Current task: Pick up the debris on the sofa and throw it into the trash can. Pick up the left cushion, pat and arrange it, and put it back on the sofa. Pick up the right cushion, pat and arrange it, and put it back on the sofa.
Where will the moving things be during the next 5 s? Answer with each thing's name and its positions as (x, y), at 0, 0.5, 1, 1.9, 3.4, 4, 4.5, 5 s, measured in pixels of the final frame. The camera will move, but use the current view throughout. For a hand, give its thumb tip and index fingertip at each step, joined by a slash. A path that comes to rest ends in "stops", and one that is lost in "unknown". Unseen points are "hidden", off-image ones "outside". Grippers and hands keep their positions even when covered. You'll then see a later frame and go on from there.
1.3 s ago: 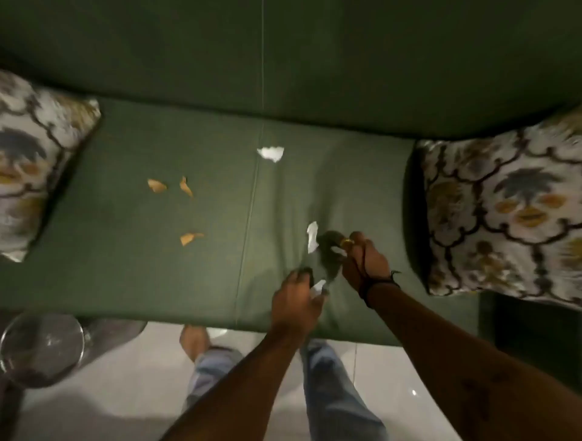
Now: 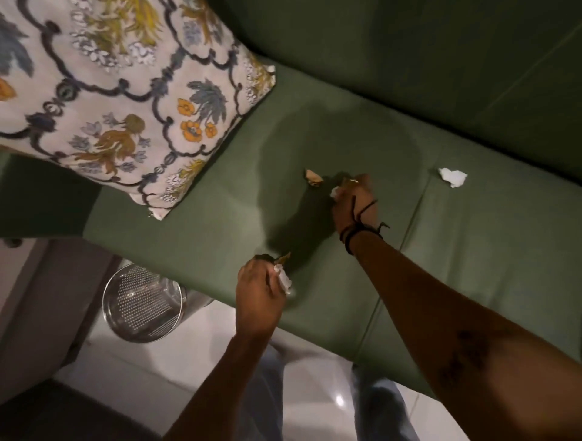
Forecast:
floral cushion: (127, 91) (127, 91) (127, 91) (127, 91) (274, 23) (405, 128) stops
orange peel piece: (313, 177) (313, 177) (313, 177) (288, 191) hidden hidden hidden hidden
orange peel piece: (282, 259) (127, 307) hidden hidden hidden hidden hidden hidden
white paper scrap: (453, 177) (453, 177) (453, 177) (327, 222) hidden hidden hidden hidden
white paper scrap: (285, 280) (138, 319) hidden hidden hidden hidden hidden hidden
left hand: (270, 271)/(275, 276) (129, 322)/(132, 323) (102, 297)/(108, 292) (275, 192)/(281, 194) (188, 19)/outside outside outside outside

